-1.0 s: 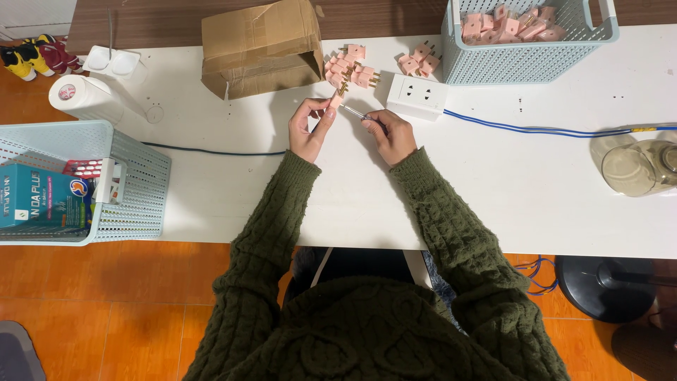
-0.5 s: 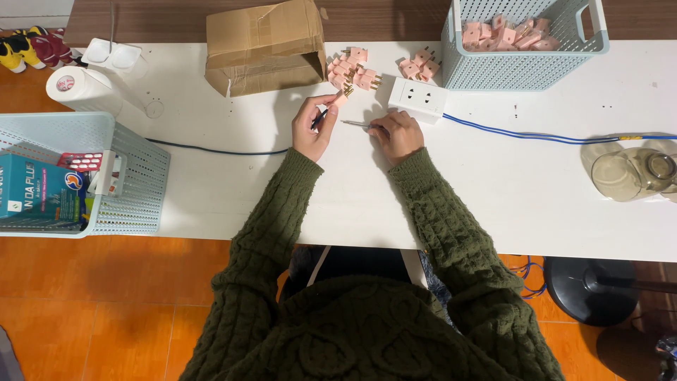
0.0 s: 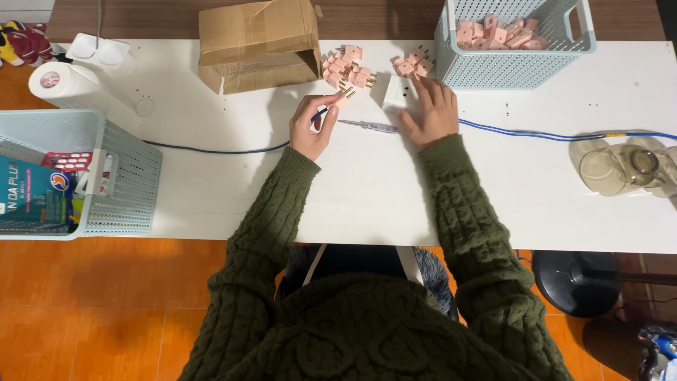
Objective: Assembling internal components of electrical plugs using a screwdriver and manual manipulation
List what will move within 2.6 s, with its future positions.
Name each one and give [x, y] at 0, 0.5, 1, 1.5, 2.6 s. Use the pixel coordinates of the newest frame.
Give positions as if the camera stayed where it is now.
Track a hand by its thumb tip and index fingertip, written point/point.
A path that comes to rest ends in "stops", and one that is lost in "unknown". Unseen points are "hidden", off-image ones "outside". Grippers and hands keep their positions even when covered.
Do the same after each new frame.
pink plug with dark cable: [342, 99] [339, 103] [345, 114] [351, 130] [363, 137]
white socket box with blue cable: [410, 98] [403, 109] [364, 149] stops
left hand: [336, 107]/[337, 97] [331, 107]/[340, 100] [333, 114]/[346, 113] [339, 127]/[351, 136] [384, 146]/[381, 116]
right hand: [395, 108]/[412, 80] [387, 128]/[404, 90] [354, 167]/[359, 132] [353, 165]/[361, 125] [355, 164]/[357, 132]

